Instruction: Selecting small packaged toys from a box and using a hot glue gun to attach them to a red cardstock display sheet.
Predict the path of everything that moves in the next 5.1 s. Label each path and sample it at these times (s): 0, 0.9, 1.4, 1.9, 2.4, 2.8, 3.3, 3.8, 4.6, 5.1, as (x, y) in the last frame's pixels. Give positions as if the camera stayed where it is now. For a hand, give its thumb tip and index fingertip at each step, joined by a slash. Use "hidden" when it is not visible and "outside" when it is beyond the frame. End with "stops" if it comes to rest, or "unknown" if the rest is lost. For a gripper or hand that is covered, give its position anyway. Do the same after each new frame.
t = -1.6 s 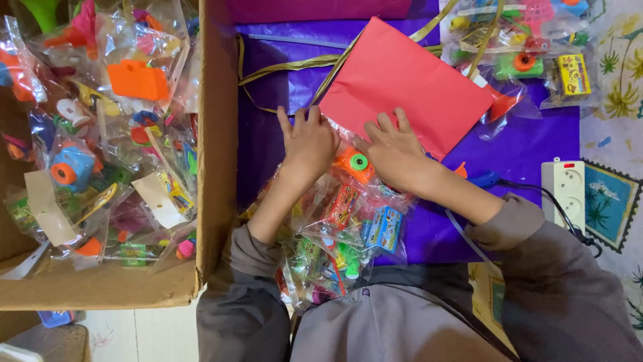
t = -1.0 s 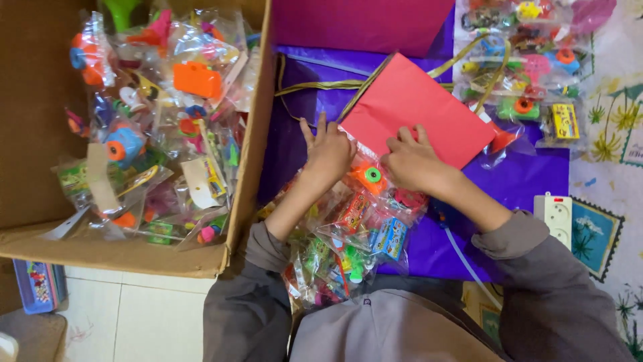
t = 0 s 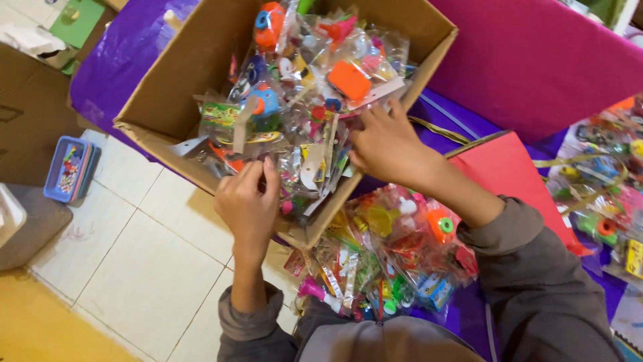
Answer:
clear packet with small green and yellow toy: hidden hidden hidden hidden (306, 150) (372, 169) (432, 191) (480, 209) (454, 196) (439, 204)
left hand: (268, 161)/(266, 188) (242, 176)/(247, 213) (240, 176)/(243, 213) (264, 168)/(262, 191) (266, 170)/(264, 187) (304, 190)/(307, 190) (423, 198)/(409, 210) (464, 219)/(466, 213) (444, 167)/(447, 166) (443, 183)/(448, 180)
right hand: (354, 155)/(361, 141) (331, 190)/(328, 180) (305, 155)/(282, 155) (311, 168)/(272, 144) (317, 145)/(303, 136) (388, 142)/(380, 131) (439, 214)/(447, 162) (483, 221)/(499, 186) (527, 310)/(526, 276) (513, 314)/(514, 281)

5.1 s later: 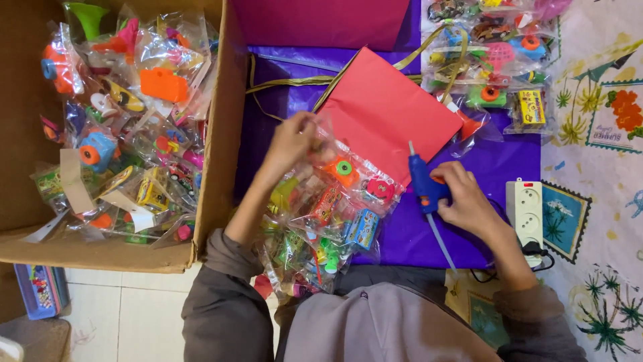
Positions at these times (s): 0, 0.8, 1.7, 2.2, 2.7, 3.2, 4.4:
blue hot glue gun: (424, 183) (432, 152) (431, 156) (431, 154) (419, 121) (374, 133) (361, 132)
red cardstock sheet with attached toy packets: (351, 164) (362, 174) (361, 179) (362, 175) stops
left hand: (317, 126)/(324, 120) (357, 170)/(354, 162) (293, 178)/(283, 185) (294, 182)/(282, 194) (313, 139)/(314, 138) (309, 133)/(309, 136) (322, 143)/(324, 142)
right hand: (446, 203)/(431, 175) (421, 175)/(415, 164) (425, 177)/(417, 165) (427, 176)/(420, 163) (417, 133)/(404, 134) (370, 148)/(380, 144) (362, 147)/(366, 135)

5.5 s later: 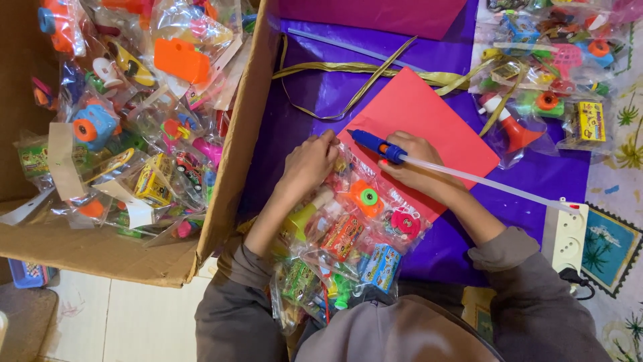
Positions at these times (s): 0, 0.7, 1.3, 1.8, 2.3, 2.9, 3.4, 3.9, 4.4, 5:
blue hot glue gun: (379, 147) (378, 148) (378, 149) (381, 140) (395, 131) (380, 132) (377, 134) (377, 135) (380, 136) (392, 145)
clear packet with small green and yellow toy: (340, 164) (340, 164) (338, 164) (336, 160) (341, 156) (344, 160) (346, 161) (347, 160) (356, 161) (359, 159)
left hand: (335, 148)/(336, 147) (335, 148)/(336, 148) (333, 148)/(335, 147) (329, 144)/(333, 144) (335, 138)/(342, 133) (336, 139)/(340, 133) (338, 138)/(345, 134) (342, 135)/(342, 130) (353, 147)/(350, 135) (365, 161)/(346, 136)
right hand: (378, 164)/(389, 154) (381, 165)/(389, 159) (383, 165)/(393, 160) (376, 159)/(397, 161) (377, 157)/(387, 150) (374, 154)/(378, 142) (375, 156)/(379, 144) (378, 156)/(381, 144) (377, 155)/(383, 146) (387, 163)/(391, 156)

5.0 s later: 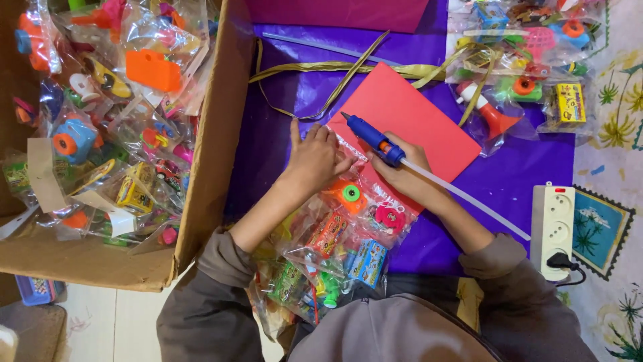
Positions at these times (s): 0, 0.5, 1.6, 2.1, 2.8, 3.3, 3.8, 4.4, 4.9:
blue hot glue gun: (374, 140) (374, 144) (390, 135) (385, 155) (374, 143) (372, 143) (370, 145) stops
clear packet with small green and yellow toy: (347, 157) (347, 158) (343, 162) (324, 157) (325, 150) (326, 150) (324, 151) (324, 151) (328, 158)
left hand: (352, 157)/(331, 135) (352, 166)/(333, 141) (346, 152)/(332, 149) (332, 130)/(326, 139) (331, 115)/(325, 133) (332, 115)/(324, 130) (331, 118)/(322, 131) (332, 120)/(322, 135) (335, 133)/(330, 140)
right hand: (370, 157)/(374, 150) (365, 160)/(368, 153) (373, 152)/(381, 163) (379, 168)/(385, 165) (368, 158)/(376, 154) (366, 156)/(377, 153) (367, 158)/(381, 156) (371, 162)/(383, 161) (368, 163)/(381, 165)

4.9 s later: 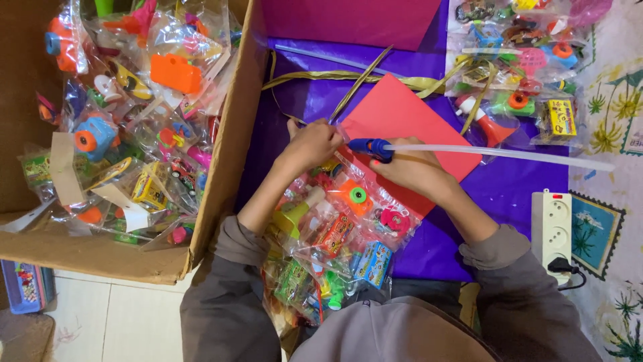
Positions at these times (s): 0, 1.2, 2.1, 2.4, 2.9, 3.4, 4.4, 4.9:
blue hot glue gun: (371, 149) (402, 146) (408, 148) (411, 151) (402, 155) (387, 154) stops
clear packet with small green and yellow toy: (332, 161) (349, 161) (356, 166) (358, 168) (351, 166) (343, 164) stops
left hand: (338, 136)/(333, 144) (345, 165)/(341, 144) (348, 150)/(345, 140) (348, 149)/(348, 144) (343, 149)/(342, 143) (342, 142)/(341, 141) stops
right hand: (371, 165)/(384, 166) (388, 161)/(400, 160) (401, 161)/(409, 165) (404, 165)/(414, 173) (398, 169)/(404, 166) (385, 171)/(388, 156) (382, 170)/(391, 164) (384, 170)/(391, 163)

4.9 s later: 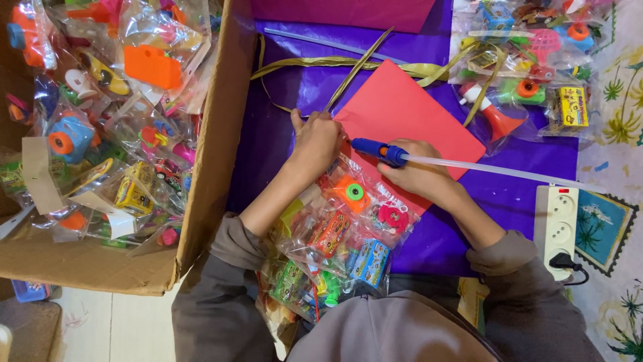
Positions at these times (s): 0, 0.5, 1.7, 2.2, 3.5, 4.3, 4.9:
blue hot glue gun: (380, 152) (380, 149) (408, 149) (408, 148) (411, 158) (404, 164) (388, 159)
clear packet with small green and yellow toy: (339, 161) (339, 161) (352, 162) (352, 162) (357, 162) (343, 160) (341, 161)
left hand: (341, 138)/(338, 137) (342, 138)/(339, 137) (351, 161)/(340, 140) (353, 173)/(340, 140) (354, 170)/(349, 145) (347, 142)/(342, 146) (348, 139)/(344, 145)
right hand: (382, 169)/(389, 161) (381, 166)/(390, 162) (401, 167)/(422, 167) (399, 166)/(410, 159) (404, 175)/(411, 166) (395, 180)/(403, 170) (384, 177)/(391, 161)

